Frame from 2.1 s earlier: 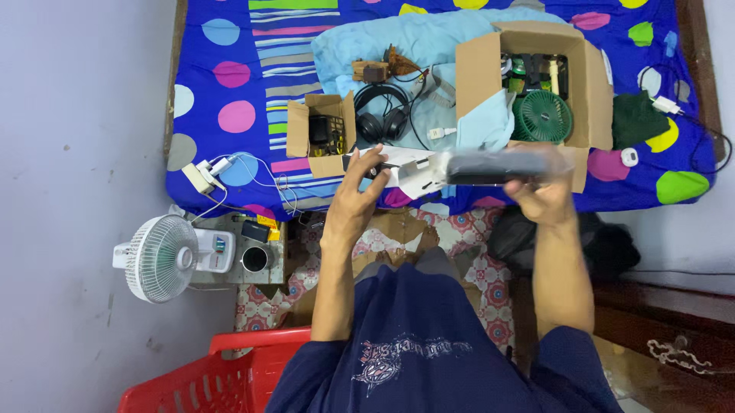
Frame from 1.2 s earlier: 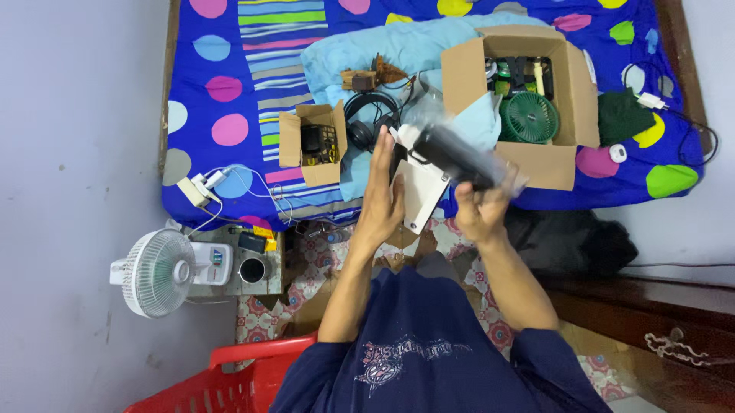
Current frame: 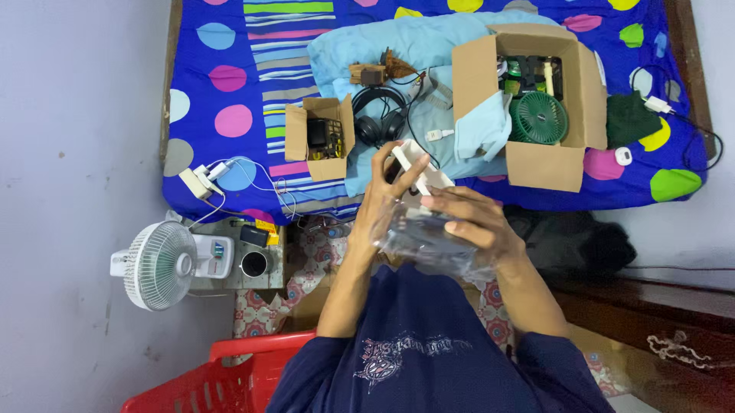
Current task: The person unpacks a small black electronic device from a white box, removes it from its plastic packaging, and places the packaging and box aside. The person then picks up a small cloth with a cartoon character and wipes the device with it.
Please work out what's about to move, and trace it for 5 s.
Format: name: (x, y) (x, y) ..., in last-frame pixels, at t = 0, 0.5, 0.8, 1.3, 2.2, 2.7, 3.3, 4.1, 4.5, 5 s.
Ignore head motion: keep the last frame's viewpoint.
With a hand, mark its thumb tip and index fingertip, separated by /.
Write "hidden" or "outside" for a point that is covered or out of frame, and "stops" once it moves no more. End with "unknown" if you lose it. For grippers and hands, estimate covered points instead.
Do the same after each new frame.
black power bank in clear plastic tray: (427, 237) (511, 150) (485, 144) (472, 168) (480, 174) (481, 171) (470, 181) hidden hidden hidden
white power bank retail box: (416, 174) (415, 181) (419, 186) (410, 182) (412, 188) (414, 191) (407, 187) (416, 185) (422, 192) (431, 192)
left hand: (407, 202)/(422, 163) (421, 206)/(410, 180) (419, 211)/(419, 186) (418, 215)/(406, 179) (412, 219)/(415, 185) (422, 224)/(427, 189) (415, 214)/(427, 188) (435, 217)/(406, 181) (426, 229)/(367, 147) (408, 184)/(384, 158)
right hand: (430, 244)/(453, 222) (541, 178)/(499, 144) (514, 165)/(496, 127) (483, 190)/(507, 154) (494, 181)/(503, 154) (497, 179)/(503, 149) (483, 192)/(491, 162) (472, 196)/(458, 158) (437, 217)/(437, 145) (434, 186)/(458, 144)

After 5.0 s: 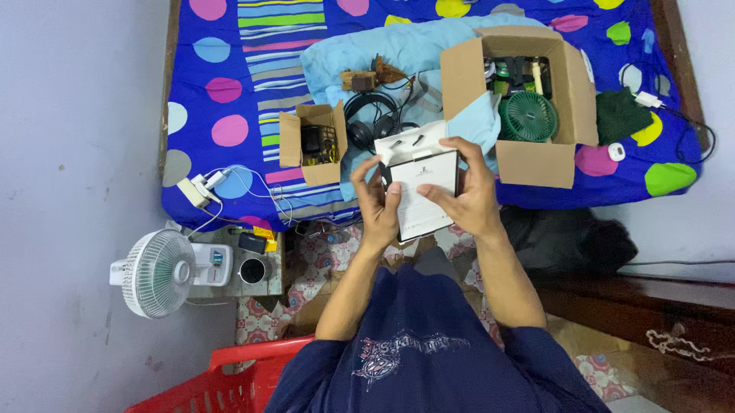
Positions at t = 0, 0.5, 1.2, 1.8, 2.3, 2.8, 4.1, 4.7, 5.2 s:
white power bank retail box: (421, 189) (427, 194) (428, 204) (426, 205) (426, 204) (426, 208) (421, 200) (410, 175) (411, 177)
left hand: (398, 183)/(374, 157) (402, 182)/(394, 164) (425, 195)/(420, 180) (425, 209)/(426, 202) (426, 213)/(429, 202) (421, 206)/(422, 198) (420, 200)/(405, 180) (401, 174)/(381, 142) (395, 157)/(381, 142)
right hand: (423, 183)/(445, 141) (470, 166)/(470, 139) (458, 170)/(442, 161) (451, 184)/(439, 181) (437, 191)/(447, 187) (442, 189)/(441, 188) (427, 183)/(449, 164) (405, 216)/(423, 149) (455, 158)/(407, 162)

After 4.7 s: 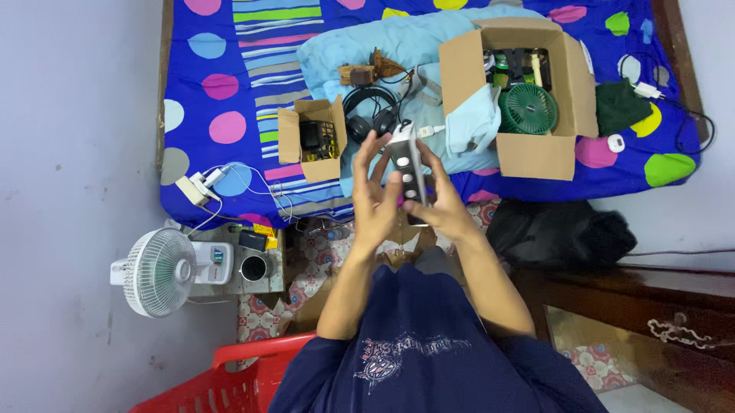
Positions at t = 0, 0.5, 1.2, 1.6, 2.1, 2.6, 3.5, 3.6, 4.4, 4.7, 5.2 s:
black power bank in clear plastic tray: hidden (406, 176) (444, 164) (432, 137) (325, 141) (283, 151) hidden hidden hidden hidden hidden
white power bank retail box: (408, 172) (408, 173) (443, 164) (429, 141) (325, 145) (287, 157) (328, 163) (326, 163) (326, 153) stops
black plastic grid piece: (320, 140) (320, 140) (320, 140) (320, 140) (320, 140) (320, 140) (327, 134) (326, 134) (328, 152) stops
left hand: (398, 172)/(377, 139) (392, 154)/(378, 138) (448, 159)/(421, 128) (433, 131)/(397, 105) (328, 168)/(314, 166) (275, 163)/(271, 160) (323, 165)/(317, 167) (325, 168)/(317, 168) (329, 165)/(332, 159) (342, 164)/(338, 156) (367, 125)/(362, 115)
right hand: (402, 214)/(420, 145) (453, 154)/(405, 158) (487, 167)/(458, 149) (452, 153)/(443, 141) (351, 142)/(343, 138) (318, 173)/(322, 164) (344, 143)/(342, 135) (343, 146)/(339, 138) (325, 176)/(319, 153) (378, 137)/(376, 126) (420, 137)/(430, 126)

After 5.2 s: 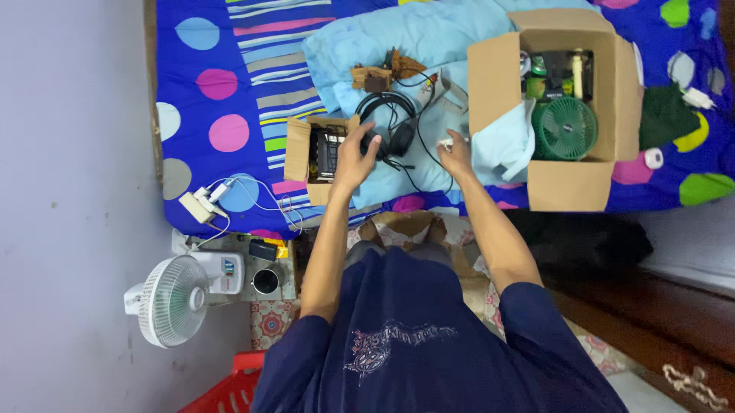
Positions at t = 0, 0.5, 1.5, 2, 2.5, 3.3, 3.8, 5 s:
grey cloth with cartoon character: (436, 88) (436, 82) (433, 121) (462, 111) (478, 113) (449, 116) (423, 125) (455, 190)
light blue wiping cloth: (504, 140) (504, 140) (504, 140) (512, 138) (577, 99) (535, 131) (585, 153) (545, 245)
left hand: (379, 138)/(373, 123) (376, 150)/(368, 133) (450, 128)/(434, 112) (473, 123)/(459, 101) (478, 124)/(469, 102) (462, 132)/(452, 102) (456, 153)/(427, 111) (428, 203)/(466, 168)
right hand: (435, 138)/(447, 123) (435, 99)/(421, 81) (522, 120)/(526, 132) (519, 107)/(522, 106) (560, 94)/(569, 83) (544, 123)/(525, 117) (625, 145)/(611, 113) (478, 239)/(470, 222)

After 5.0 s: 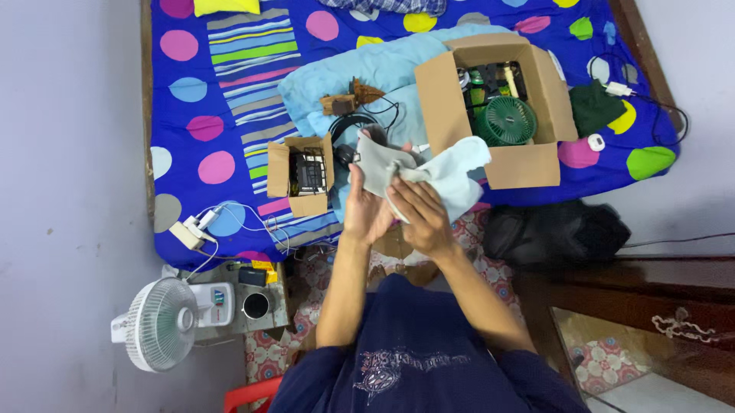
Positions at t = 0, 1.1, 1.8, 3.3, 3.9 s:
grey cloth with cartoon character: (379, 163) (433, 150) (416, 160) (417, 145) (435, 149)
light blue wiping cloth: (446, 179) (470, 173) (493, 175) (469, 169) (489, 174)
left hand: (350, 166)/(382, 139) (414, 159)/(431, 136) (402, 161)/(428, 129) (401, 151)/(429, 121) (413, 157)/(416, 124)
right hand: (406, 203)/(392, 184) (433, 195)/(431, 172) (461, 197)/(446, 179) (471, 199)/(467, 172) (448, 207)/(437, 182)

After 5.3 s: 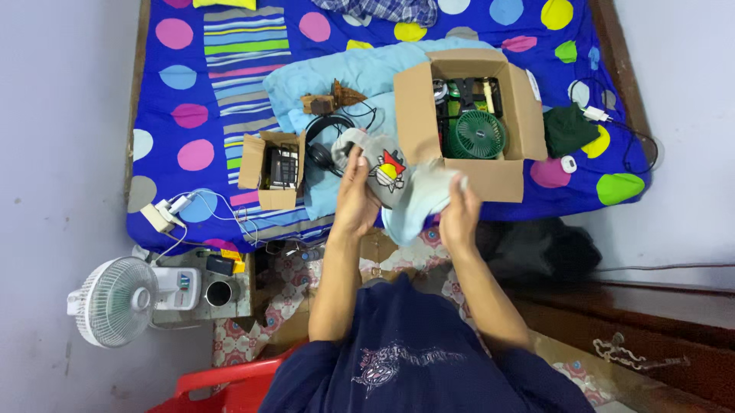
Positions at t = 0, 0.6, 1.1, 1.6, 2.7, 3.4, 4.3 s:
grey cloth with cartoon character: (379, 168) (372, 166) (393, 186) (386, 174) (366, 193) (362, 213) (361, 212)
light blue wiping cloth: (418, 198) (402, 202) (414, 207) (401, 168) (446, 192) (379, 186) (399, 181)
left hand: (362, 161)/(367, 137) (356, 153)/(351, 130) (392, 170)/(379, 131) (382, 159)/(362, 127) (349, 158)/(360, 154) (365, 179)/(367, 186) (360, 193)/(358, 201)
right hand: (449, 175)/(433, 168) (414, 209)/(413, 185) (418, 160)/(417, 169) (399, 173)/(390, 153) (487, 172)/(463, 162) (382, 194)/(379, 182) (407, 189)/(409, 165)

